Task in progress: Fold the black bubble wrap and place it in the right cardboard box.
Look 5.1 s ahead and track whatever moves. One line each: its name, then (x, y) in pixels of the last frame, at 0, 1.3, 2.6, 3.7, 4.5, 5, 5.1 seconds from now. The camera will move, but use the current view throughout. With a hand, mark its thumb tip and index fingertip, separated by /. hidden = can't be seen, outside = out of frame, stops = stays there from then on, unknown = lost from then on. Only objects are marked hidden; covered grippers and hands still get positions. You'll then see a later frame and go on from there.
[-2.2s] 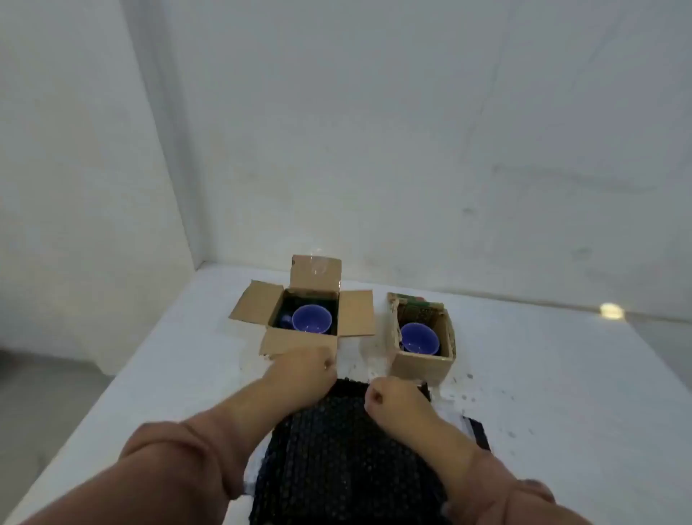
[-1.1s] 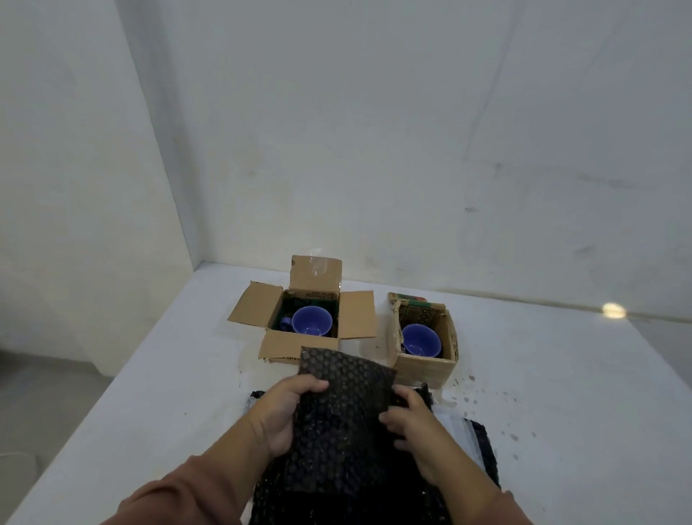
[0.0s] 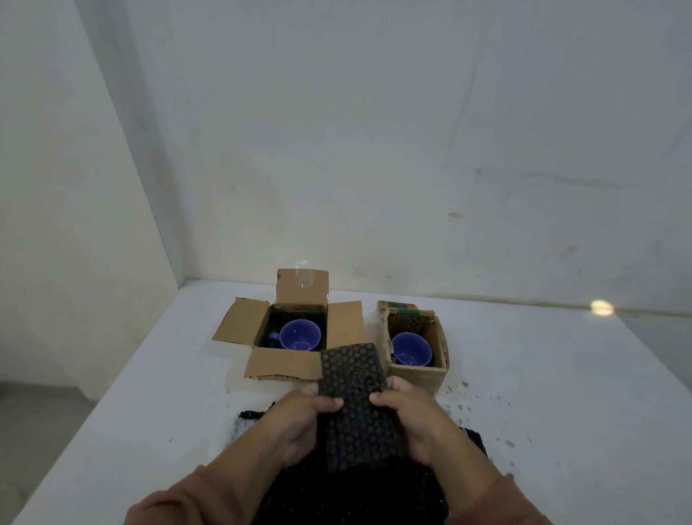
small black bubble wrap sheet: (357, 407) (401, 350) (406, 359) hidden hidden hidden hidden
ragged black bubble wrap sheet: (351, 496) (351, 496) (351, 496) (351, 496) (351, 496) (367, 469) (365, 470)
left hand: (342, 408)/(353, 394) (394, 356)/(386, 349) (382, 350)/(381, 331) (379, 350)/(381, 330) (375, 371)/(377, 351) (335, 445)/(314, 401) (333, 441)/(303, 399)
right hand: (368, 401)/(366, 394) (406, 341)/(402, 329) (400, 357)/(397, 353) (422, 360)/(424, 359) (425, 370)/(420, 371) (400, 436)/(410, 433) (405, 431)/(416, 430)

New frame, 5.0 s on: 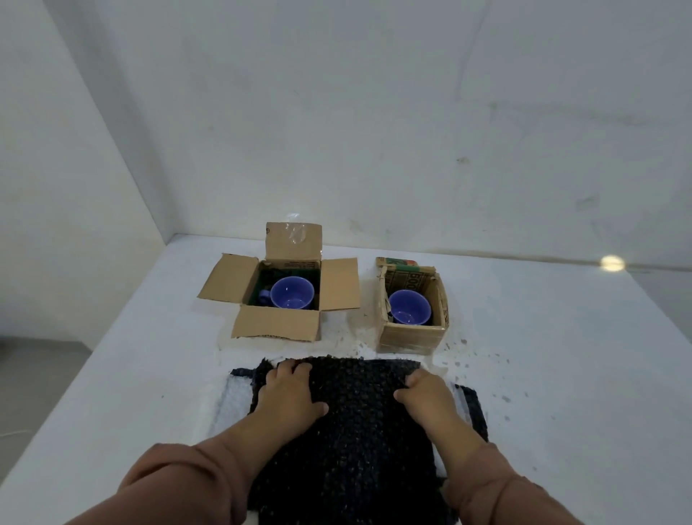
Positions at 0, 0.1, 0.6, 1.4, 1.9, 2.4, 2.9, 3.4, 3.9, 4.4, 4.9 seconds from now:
ragged black bubble wrap sheet: (351, 438) (351, 438) (367, 424) (328, 357) (350, 348) (364, 336) (344, 300) (354, 327) (356, 341) (381, 328) (418, 264)
left hand: (329, 401)/(308, 359) (326, 398)/(296, 357) (334, 398)/(336, 371) (327, 308)/(329, 299) (312, 312)/(283, 268) (311, 299)/(321, 293) (329, 289)/(343, 285) (297, 317)/(322, 298) (330, 332)/(334, 311) (333, 310)/(352, 316) (390, 272)/(387, 261)
right hand: (394, 393)/(404, 390) (400, 388)/(411, 388) (409, 349)/(415, 341) (381, 354)/(374, 349) (410, 333)/(408, 318) (425, 302)/(426, 299) (400, 270)/(427, 248) (379, 320)/(369, 309) (382, 319)/(368, 313) (421, 318)/(399, 315) (438, 273)/(434, 258)

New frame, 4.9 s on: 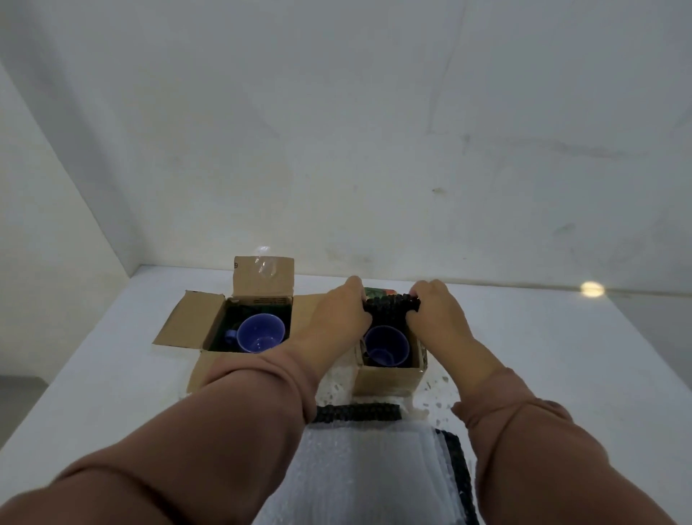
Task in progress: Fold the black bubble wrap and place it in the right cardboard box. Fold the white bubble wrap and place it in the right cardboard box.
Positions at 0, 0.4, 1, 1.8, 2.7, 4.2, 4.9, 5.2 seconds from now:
ragged black bubble wrap sheet: (390, 306) (386, 314) (389, 323) (389, 323) (380, 322) (377, 336) hidden hidden
white bubble wrap sheet: (362, 474) (362, 474) (362, 474) (362, 474) (362, 474) (304, 442) (321, 379) (317, 367)
left hand: (364, 312)/(359, 300) (374, 312)/(365, 289) (374, 316)/(374, 302) (366, 309)/(371, 307) (367, 340)/(371, 317) (318, 385)/(291, 382) (304, 342)/(305, 292) (302, 317)/(300, 323)
right hand: (414, 311)/(411, 295) (401, 310)/(397, 299) (395, 319)/(393, 314) (397, 323)/(390, 317) (395, 340)/(385, 319) (356, 379)/(370, 393) (358, 352)/(358, 311) (357, 331)/(360, 336)

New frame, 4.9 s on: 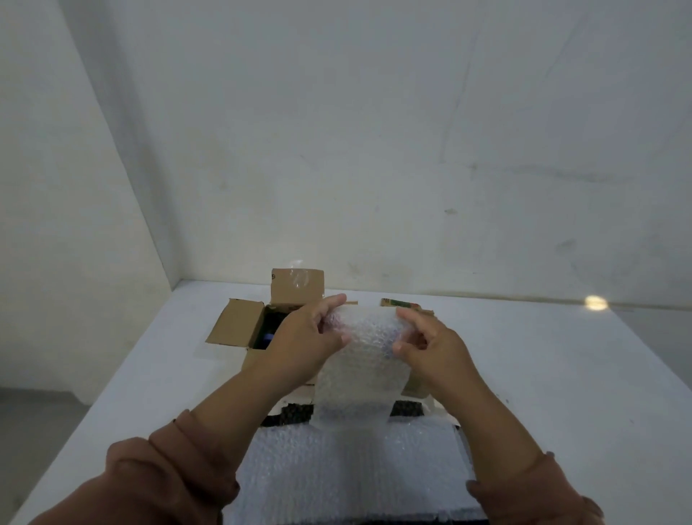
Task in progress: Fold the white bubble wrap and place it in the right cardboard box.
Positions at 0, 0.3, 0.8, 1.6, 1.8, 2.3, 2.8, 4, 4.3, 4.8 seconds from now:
white bubble wrap sheet: (362, 363) (361, 349) (352, 352) (375, 382) (398, 374) (411, 324) (409, 330) (405, 336) stops
white bubble wrap sheet: (355, 472) (355, 472) (355, 472) (355, 472) (355, 472) (355, 472) (355, 472) (356, 466) (358, 462) (349, 395)
left hand: (349, 330)/(348, 290) (350, 307)/(345, 314) (337, 338)/(341, 326) (350, 374)/(366, 362) (379, 357)/(390, 345) (397, 322)/(394, 302) (394, 348)/(387, 328) (345, 442)/(353, 422) (360, 428)/(358, 431) (362, 338)/(356, 342)
right hand: (393, 340)/(391, 306) (393, 321)/(396, 323) (368, 356)/(367, 341) (410, 352)/(396, 346) (411, 369)/(413, 355) (427, 326)/(424, 321) (421, 342)/(422, 334) (372, 431)/(368, 431) (378, 406)/(376, 407) (363, 380)/(355, 353)

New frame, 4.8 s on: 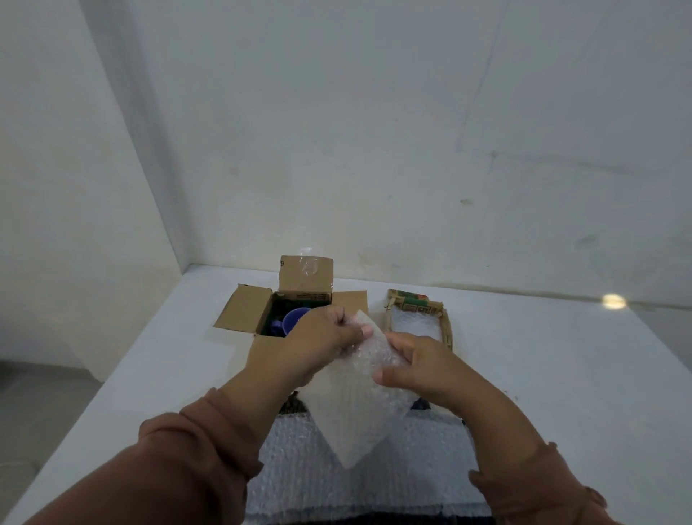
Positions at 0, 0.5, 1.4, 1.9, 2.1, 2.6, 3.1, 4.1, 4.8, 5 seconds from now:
white bubble wrap sheet: (357, 390) (360, 384) (355, 362) (417, 318) (426, 301) (423, 307) (416, 306) (423, 311) stops
white bubble wrap sheet: (368, 480) (368, 480) (368, 480) (368, 480) (368, 480) (368, 480) (368, 480) (349, 441) (383, 386) (375, 368)
left hand: (370, 329)/(364, 332) (356, 361)/(365, 353) (334, 362)/(344, 344) (397, 329)/(386, 314) (403, 307)/(391, 294) (393, 325)/(399, 314) (393, 345)/(398, 316) (341, 411)/(344, 415) (362, 354)/(371, 344) (352, 316)/(356, 324)
right hand: (370, 371)/(363, 344) (396, 335)/(391, 322) (399, 361)/(383, 357) (426, 319)/(433, 316) (435, 324)/(433, 303) (431, 339)/(432, 318) (413, 348)/(417, 314) (374, 416)/(372, 417) (384, 345)/(384, 312) (387, 346)/(383, 327)

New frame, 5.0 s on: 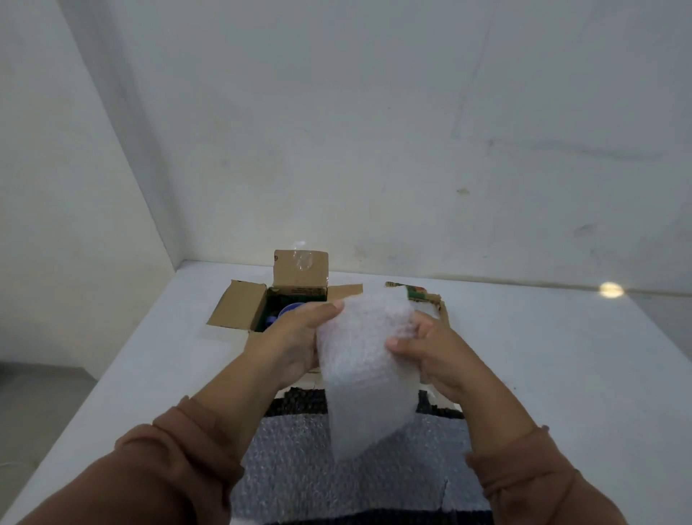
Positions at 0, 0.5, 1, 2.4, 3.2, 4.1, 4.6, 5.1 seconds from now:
white bubble wrap sheet: (368, 368) (358, 341) (365, 323) (413, 295) (421, 315) stops
white bubble wrap sheet: (351, 478) (351, 478) (351, 478) (351, 478) (340, 438) hidden (382, 354) (385, 336)
left hand: (347, 311)/(352, 319) (332, 331)/(311, 292) (353, 316)/(333, 283) (393, 332)/(397, 305) (340, 395)/(348, 390) (360, 332)/(376, 336) (354, 358)/(363, 334) (352, 365)/(363, 349)
right hand: (383, 341)/(379, 321) (382, 338)/(390, 282) (383, 319)/(386, 327) (403, 328)/(413, 306) (357, 423)/(357, 424) (380, 363)/(373, 351) (398, 360)/(389, 336) (412, 363)/(398, 359)

